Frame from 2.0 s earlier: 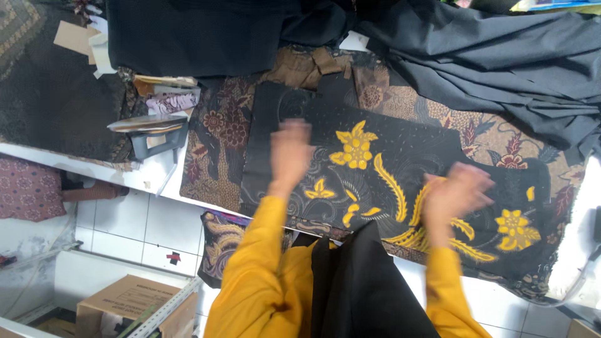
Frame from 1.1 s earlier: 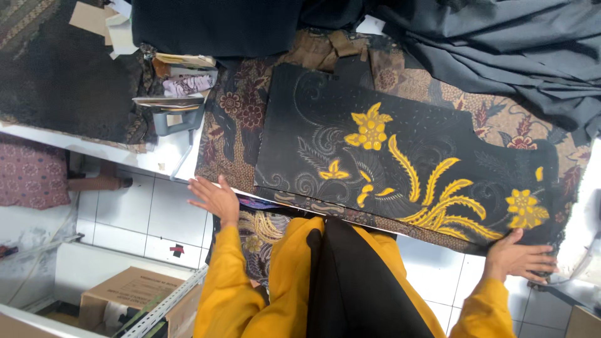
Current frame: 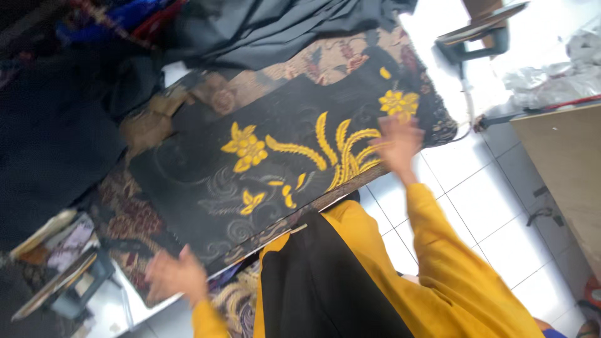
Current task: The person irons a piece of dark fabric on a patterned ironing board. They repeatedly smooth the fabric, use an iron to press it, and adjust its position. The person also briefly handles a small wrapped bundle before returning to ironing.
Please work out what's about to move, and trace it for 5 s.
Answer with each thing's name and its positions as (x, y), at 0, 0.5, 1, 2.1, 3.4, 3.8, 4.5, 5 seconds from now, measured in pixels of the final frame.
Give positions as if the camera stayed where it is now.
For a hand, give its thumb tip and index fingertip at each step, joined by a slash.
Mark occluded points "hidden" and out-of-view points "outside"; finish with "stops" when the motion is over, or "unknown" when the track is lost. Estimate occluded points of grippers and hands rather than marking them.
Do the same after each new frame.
steam iron with gray handle: (477, 35) (477, 35) (477, 35) (375, 112) (355, 105) (424, 86) (465, 41) (465, 41)
left hand: (185, 240)/(152, 247) (288, 173)/(268, 155) (291, 171)/(273, 154) (292, 173)/(274, 155) (269, 144)/(267, 136) (315, 82)/(311, 71) (298, 55)/(296, 64) (217, 91)/(185, 88)
right hand: (371, 140)/(387, 115) (367, 122)/(374, 98) (389, 111)/(396, 87) (382, 120)/(391, 106) (340, 105)/(358, 101) (424, 73)/(443, 72) (469, 54)/(480, 53) (408, 79)/(432, 59)

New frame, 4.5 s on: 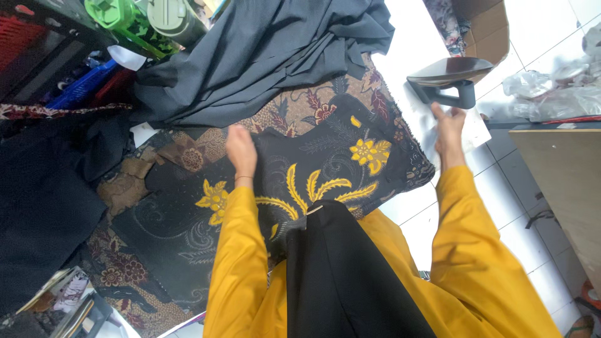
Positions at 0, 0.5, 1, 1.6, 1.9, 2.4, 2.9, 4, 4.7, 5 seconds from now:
plain dark gray fabric piece: hidden hidden hidden hidden hidden hidden (269, 70) outside (140, 132) (136, 275)
left hand: (240, 125)/(242, 130) (154, 178)/(117, 188) (156, 200)/(111, 201) (151, 278)/(118, 287) (201, 284)/(173, 277) (232, 259)/(213, 242) (224, 174)/(216, 163) outside outside (84, 222)/(97, 202)
right hand: (435, 103)/(449, 98) (358, 145)/(382, 124) (324, 145)/(349, 121) (306, 182)/(320, 161) (304, 212)/(306, 186) (286, 223)/(273, 199) (309, 74)/(306, 62) outside (289, 198)/(285, 162) (129, 273)/(66, 216)

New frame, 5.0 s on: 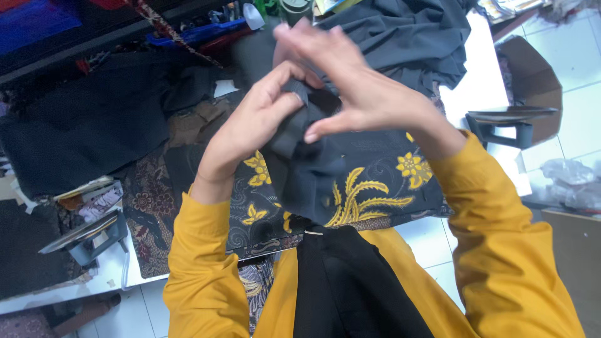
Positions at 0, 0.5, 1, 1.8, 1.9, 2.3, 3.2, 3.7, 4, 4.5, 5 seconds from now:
plain dark gray fabric piece: (299, 141) (343, 115) (336, 89) (287, 168) (287, 173) (285, 181) (293, 191) (294, 195) (302, 197) (302, 195) (297, 189)
left hand: (279, 93)/(293, 82) (313, 158)/(304, 132) (178, 108)/(180, 99) (192, 235)/(180, 236) (197, 240)/(186, 240) (200, 244)/(196, 242) (222, 190)/(221, 177) (195, 186)/(196, 170) (184, 181)/(183, 164) (192, 173)/(192, 159) (227, 173)/(228, 161)
right hand: (316, 125)/(301, 70) (355, 78)/(352, 65) (484, 47)/(490, 37) (413, 188)/(411, 181) (411, 190)/(408, 183) (406, 187)/(425, 182) (367, 147)/(368, 135) (296, 153)/(288, 139) (294, 158)/(285, 143) stops

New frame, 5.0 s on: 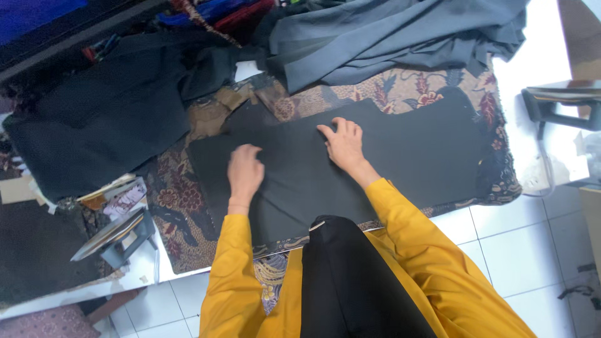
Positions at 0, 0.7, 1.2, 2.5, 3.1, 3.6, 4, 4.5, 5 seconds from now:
steam iron with gray handle: (565, 103) (565, 103) (565, 103) (458, 133) (444, 127) (426, 137) (431, 187) (452, 160) (424, 143)
plain dark gray fabric piece: (329, 174) (320, 172) (340, 165) stops
left hand: (258, 163)/(259, 150) (305, 147)/(304, 130) (367, 146)/(373, 115) (346, 174)/(341, 136) (343, 175)/(337, 136) (342, 174)/(336, 135) stops
right hand: (328, 144)/(319, 126) (340, 144)/(334, 124) (429, 150)/(435, 129) (478, 123)/(499, 122) (449, 120)/(468, 120) (431, 136)/(448, 132) (430, 186)/(449, 186) (455, 158)/(471, 158) (429, 143)/(447, 141)

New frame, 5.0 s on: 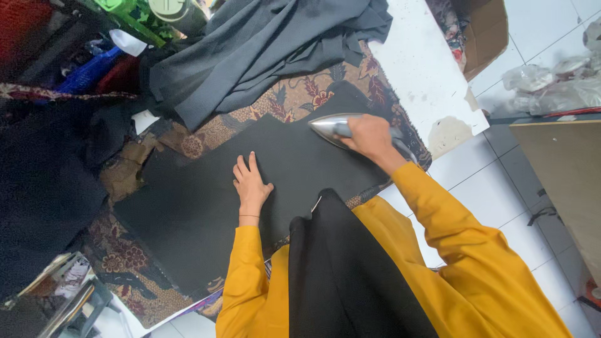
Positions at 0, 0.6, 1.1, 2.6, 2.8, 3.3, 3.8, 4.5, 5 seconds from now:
steam iron with gray handle: (345, 131) (317, 129) (342, 111) (436, 45) stops
black batik panel with yellow flowers: hidden hidden hidden (361, 156) (306, 151) (210, 224) (188, 248) outside outside
plain dark gray fabric piece: (269, 178) (269, 178) (269, 178) (274, 178) (234, 202) (143, 197) (124, 226) hidden hidden
left hand: (272, 185)/(251, 152) (272, 186)/(251, 152) (273, 189)/(252, 155) (355, 146)/(350, 144) (281, 157)/(276, 156) (177, 285)/(176, 288) (221, 255)/(200, 255) outside outside
right hand: (337, 136)/(352, 128) (311, 139)/(319, 128) (338, 116)/(347, 104) (391, 142)/(392, 135) (349, 146)/(350, 125) (327, 144)/(326, 116) (221, 203)/(211, 187) outside outside

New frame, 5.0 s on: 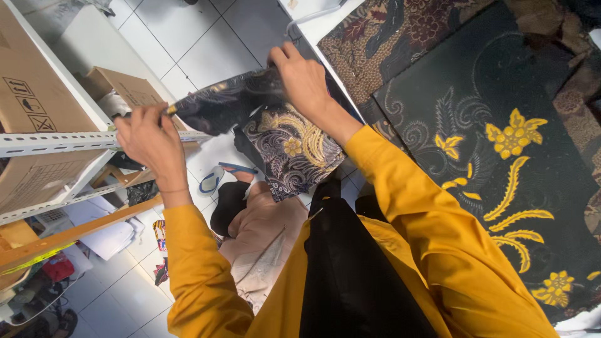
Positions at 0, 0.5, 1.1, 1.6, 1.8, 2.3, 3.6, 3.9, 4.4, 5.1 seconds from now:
black batik panel with yellow flowers: (230, 101) (294, 142) (353, 185) stops
black batik panel with yellow flowers: (502, 183) (502, 183) (498, 192) (469, 187) (467, 189) (477, 195) (501, 201) stops
left hand: (170, 120)/(171, 110) (273, 188)/(271, 183) (411, 113)/(417, 100) (421, 93)/(426, 54) (427, 85)/(422, 51) (442, 70)/(439, 57) (465, 207)/(488, 192) (464, 140)/(476, 110) (544, 203)/(579, 181) (470, 124)/(484, 95)
right hand: (284, 71)/(278, 63) (330, 171)/(323, 158) (531, 298)/(539, 296) (548, 275)/(583, 283) (542, 271)/(567, 276) (549, 280)/(553, 277) (481, 247)/(515, 245) (542, 310)/(575, 327) (563, 260)/(598, 272) (538, 226)/(570, 227)

